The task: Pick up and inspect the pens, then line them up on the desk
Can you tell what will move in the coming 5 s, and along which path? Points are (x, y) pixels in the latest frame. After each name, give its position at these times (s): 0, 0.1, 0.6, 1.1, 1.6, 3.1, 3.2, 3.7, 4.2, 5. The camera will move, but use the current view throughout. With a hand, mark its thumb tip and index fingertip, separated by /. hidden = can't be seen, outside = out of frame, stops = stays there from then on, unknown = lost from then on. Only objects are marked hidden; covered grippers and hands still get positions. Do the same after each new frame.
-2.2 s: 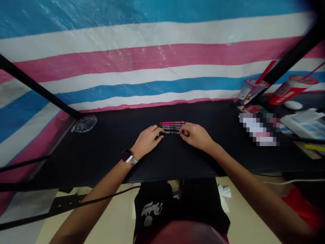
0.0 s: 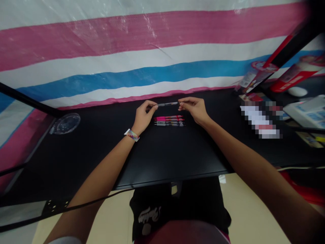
left hand: (157, 106)/(157, 108) (154, 103)/(155, 111) (158, 106)/(154, 104) (153, 102)/(153, 111) (152, 104)/(152, 101) (160, 109)/(154, 97) (155, 102)/(156, 105) (157, 106)/(159, 105) (156, 106)/(156, 106) (158, 107)/(157, 107)
right hand: (179, 104)/(179, 101) (178, 104)/(178, 102) (179, 103)/(179, 101) (179, 103)/(180, 101) (185, 99)/(185, 97) (179, 104)/(180, 101) (179, 104)/(180, 101) (180, 105)/(180, 101) (184, 101)/(173, 102) (185, 97)/(176, 99)

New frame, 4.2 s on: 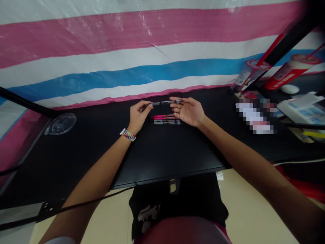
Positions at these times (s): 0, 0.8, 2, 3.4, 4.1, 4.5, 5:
black and grey pen: (167, 102) (167, 101) (166, 102) (166, 113) stops
left hand: (153, 105)/(153, 105) (155, 105)/(154, 105) (154, 106)/(155, 105) (153, 111)/(155, 110) (154, 109)/(154, 108) (154, 109)/(154, 107) (161, 112)/(162, 112)
right hand: (181, 99)/(170, 100) (182, 95)/(173, 97) (182, 99)/(177, 97) (178, 112)/(174, 110) (175, 109)/(171, 106) (166, 125)/(162, 128) (167, 126)/(162, 127)

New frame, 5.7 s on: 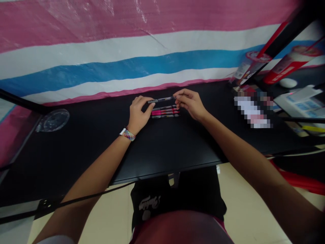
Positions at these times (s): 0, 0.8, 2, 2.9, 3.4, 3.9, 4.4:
left hand: (155, 102)/(154, 102) (157, 104)/(154, 106) (159, 108)/(158, 109) (157, 104)/(156, 107) (156, 104)/(154, 103) (156, 105)/(154, 98) (151, 99)/(151, 105)

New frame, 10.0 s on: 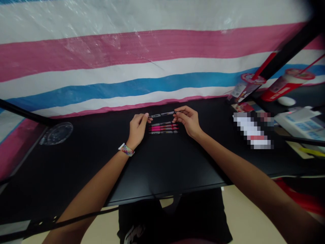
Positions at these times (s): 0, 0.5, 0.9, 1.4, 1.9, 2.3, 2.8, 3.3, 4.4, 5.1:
black and grey pen: (163, 114) (164, 114) (166, 115) (165, 115) (166, 113) (163, 114) (163, 115) (166, 115) (164, 118) (164, 121)
left hand: (148, 114)/(151, 123) (153, 118)/(154, 117) (153, 118)/(153, 115) (152, 118)/(153, 116) (153, 118)/(153, 116) (151, 117)/(152, 116) (154, 119)/(154, 118) (153, 119)/(153, 117) (152, 120)/(153, 118) (149, 123)/(154, 123)
right hand: (176, 113)/(176, 112) (176, 114)/(176, 112) (178, 113)/(173, 111) (180, 111)/(172, 110) (180, 108)/(171, 107) (174, 111)/(170, 111) (173, 111)/(170, 111) (177, 111)/(172, 110) (172, 117)/(171, 117) (176, 119)/(170, 121)

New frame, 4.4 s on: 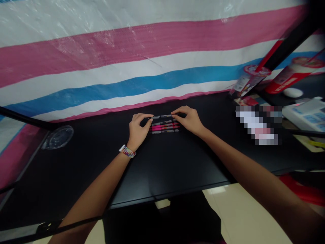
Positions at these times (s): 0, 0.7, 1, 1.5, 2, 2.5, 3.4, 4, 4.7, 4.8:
black and grey pen: (166, 131) (166, 131) (166, 131) (166, 131) (163, 132) (165, 124) (161, 119) (161, 117) stops
left hand: (152, 119)/(153, 117) (150, 122)/(154, 122) (150, 122)/(155, 122) (149, 121)/(153, 120) (148, 122)/(152, 120) (158, 124)/(159, 125) (149, 117)/(150, 129) (153, 119)/(150, 113) (152, 118)/(150, 115) (149, 115)/(150, 122)
right hand: (173, 115)/(171, 115) (176, 117)/(171, 119) (177, 118)/(171, 120) (176, 118)/(170, 119) (166, 133)/(164, 134) (167, 126)/(163, 125) (170, 118)/(169, 115) (173, 114)/(172, 111) (174, 115)/(174, 112) (174, 115)/(175, 111)

